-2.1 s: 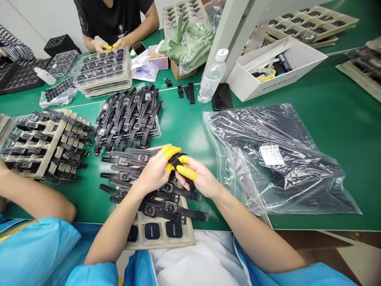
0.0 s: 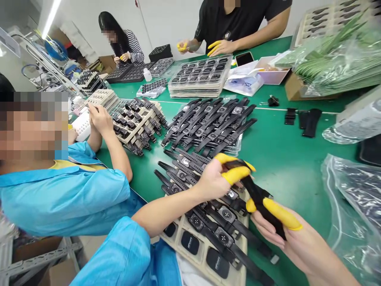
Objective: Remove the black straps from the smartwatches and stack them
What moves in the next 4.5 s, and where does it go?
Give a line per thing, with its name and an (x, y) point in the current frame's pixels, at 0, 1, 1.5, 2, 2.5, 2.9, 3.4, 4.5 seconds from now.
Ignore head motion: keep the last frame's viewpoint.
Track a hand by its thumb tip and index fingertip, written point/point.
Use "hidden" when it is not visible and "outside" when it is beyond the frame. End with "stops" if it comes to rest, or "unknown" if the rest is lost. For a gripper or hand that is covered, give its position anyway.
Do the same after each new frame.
black smartwatch: (235, 166) (257, 195) (261, 195) (258, 195) (247, 173) (199, 182) (175, 208) hidden
black watch strap pair: (264, 205) (273, 214) (275, 213) (270, 212) (264, 194) (224, 199) (190, 223) (190, 223)
clear plastic bag of straps: (356, 218) (356, 218) (356, 218) (356, 218) (356, 218) (356, 218) (356, 218) outside
left hand: (249, 167)/(243, 164) (245, 194)/(271, 188) (260, 200)/(273, 188) (258, 201)/(275, 192) (241, 178)/(260, 161) (185, 179)/(191, 179) (162, 190)/(165, 196) (172, 200)/(183, 199)
right hand: (262, 198)/(265, 226) (265, 196)/(265, 215) (270, 195)/(274, 218) (267, 196)/(265, 211) (261, 198)/(256, 200) (232, 213)/(225, 212) (195, 237)/(197, 244) (343, 204)/outside

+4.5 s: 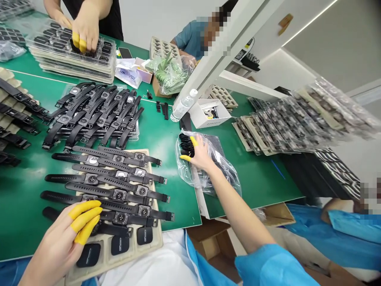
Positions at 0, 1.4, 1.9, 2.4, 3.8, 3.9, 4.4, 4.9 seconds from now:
black smartwatch: (145, 235) (145, 235) (145, 235) (145, 235) (145, 235) (145, 235) (148, 238) (154, 223)
black watch strap pair: hidden hidden hidden hidden (173, 134) (173, 135) (179, 128) (182, 136)
bundle of black straps: (186, 145) (188, 145) (193, 143) (184, 147) (165, 137) stops
left hand: (86, 224)/(100, 213) (94, 219)/(105, 208) (87, 222)/(99, 211) (89, 226)/(99, 213) (90, 235)/(104, 222) (98, 241)/(110, 230) (141, 256)/(136, 257) (151, 230)/(151, 228)
right hand: (181, 155)/(191, 137) (189, 160)/(181, 132) (190, 151)/(182, 134) (190, 154)/(181, 142) (172, 141)/(174, 135) (174, 143)/(175, 139) (177, 129)/(180, 129) (187, 122)/(182, 126)

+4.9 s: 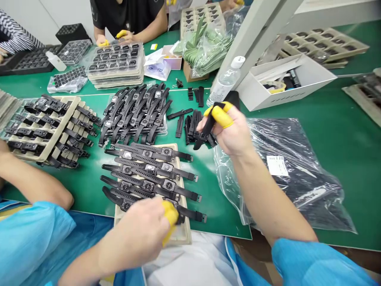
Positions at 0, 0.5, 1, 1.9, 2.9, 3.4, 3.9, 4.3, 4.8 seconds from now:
black smartwatch: (177, 216) (163, 145) (163, 145) (166, 149) (167, 146) (164, 145) (115, 130) (165, 148) (158, 145)
black watch strap pair: (208, 127) (181, 161) (180, 161) (183, 156) (183, 154) (179, 153) (148, 144) (177, 157) (178, 149)
left hand: (170, 221)/(170, 220) (160, 150)/(171, 137) (160, 150)/(171, 138) (164, 152)/(171, 142) (164, 149)/(171, 137) (163, 149)/(168, 137) (124, 125)/(126, 126) (164, 152)/(173, 138) (159, 149)/(166, 136)
right hand: (211, 109)/(209, 114) (166, 150)/(169, 156) (168, 147)/(168, 154) (168, 144)/(173, 154) (172, 139)/(174, 150) (167, 142)/(171, 151) (166, 150)/(170, 155) (163, 154)/(170, 158) (170, 144)/(176, 150)

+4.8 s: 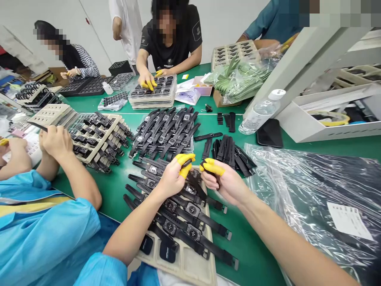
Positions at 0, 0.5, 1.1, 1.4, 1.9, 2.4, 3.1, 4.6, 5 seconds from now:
black smartwatch: (186, 164) (194, 167) (197, 171) (197, 173) (194, 181) (173, 224) (195, 261) stops
black smartwatch: (168, 252) (168, 252) (168, 252) (168, 252) (168, 252) (168, 252) hidden (184, 227) (215, 168)
black watch strap pair: (208, 172) (209, 180) (211, 182) (213, 185) (216, 191) (197, 245) (219, 285) (214, 280) (214, 280)
black watch strap pair: hidden hidden hidden hidden hidden hidden hidden (303, 191) (223, 172)
left hand: (187, 168)/(196, 157) (190, 171)/(202, 158) (193, 176)/(202, 163) (191, 177)/(201, 164) (180, 185)/(194, 168) (150, 214)/(153, 222) (175, 241)/(175, 249) (183, 234)/(188, 225) (208, 176)/(218, 165)
right hand: (200, 166)/(206, 172) (198, 169)/(202, 173) (197, 171)/(203, 175) (200, 174)/(205, 176) (201, 194)/(201, 191) (214, 250)/(218, 260) outside (330, 167)/(312, 172) (227, 170)/(220, 178)

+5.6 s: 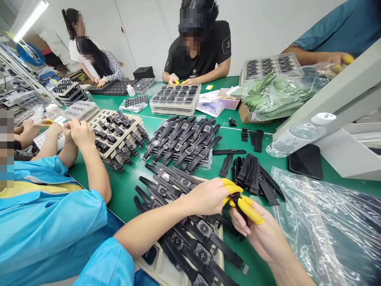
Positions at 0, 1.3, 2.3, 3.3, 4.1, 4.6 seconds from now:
black smartwatch: (234, 196) (235, 198) (232, 185) (245, 200) (254, 202) (242, 185)
black watch strap pair: (243, 213) (249, 217) (252, 210) (255, 214) (261, 216) (252, 199)
left hand: (224, 198)/(239, 193) (230, 202)/(235, 197) (231, 188)/(235, 178) (232, 203)/(246, 195) (229, 200)/(242, 193) (209, 178)/(228, 171)
right hand: (240, 200)/(237, 209) (240, 199)/(236, 205) (244, 198)/(238, 201) (242, 198)/(244, 209) (241, 198)/(243, 205) (238, 201)/(233, 201)

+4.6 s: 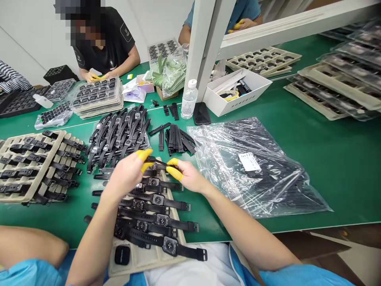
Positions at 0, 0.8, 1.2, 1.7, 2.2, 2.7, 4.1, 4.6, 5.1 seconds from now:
black smartwatch: (150, 160) (138, 256) stops
black smartwatch: (122, 255) hidden hidden hidden (126, 255) (122, 285) (152, 189) (154, 191) (152, 193)
black watch strap pair: (167, 165) (158, 266) stops
black watch strap pair: hidden (190, 146) (190, 148) (190, 148) (197, 153) (186, 157) (163, 199) stops
left hand: (142, 164)/(152, 152) (126, 263)/(133, 270) (126, 250)/(128, 264) (128, 247)/(133, 243) (114, 273)/(114, 276) (127, 285)/(131, 279) (147, 195)/(155, 179) (152, 199)/(155, 183) (149, 199)/(155, 184)
right hand: (166, 170)/(166, 171) (188, 156)/(193, 148) (192, 157)/(195, 153) (193, 157)/(195, 154) (201, 149)/(204, 149) (181, 158)/(185, 158) (155, 193)/(154, 194) stops

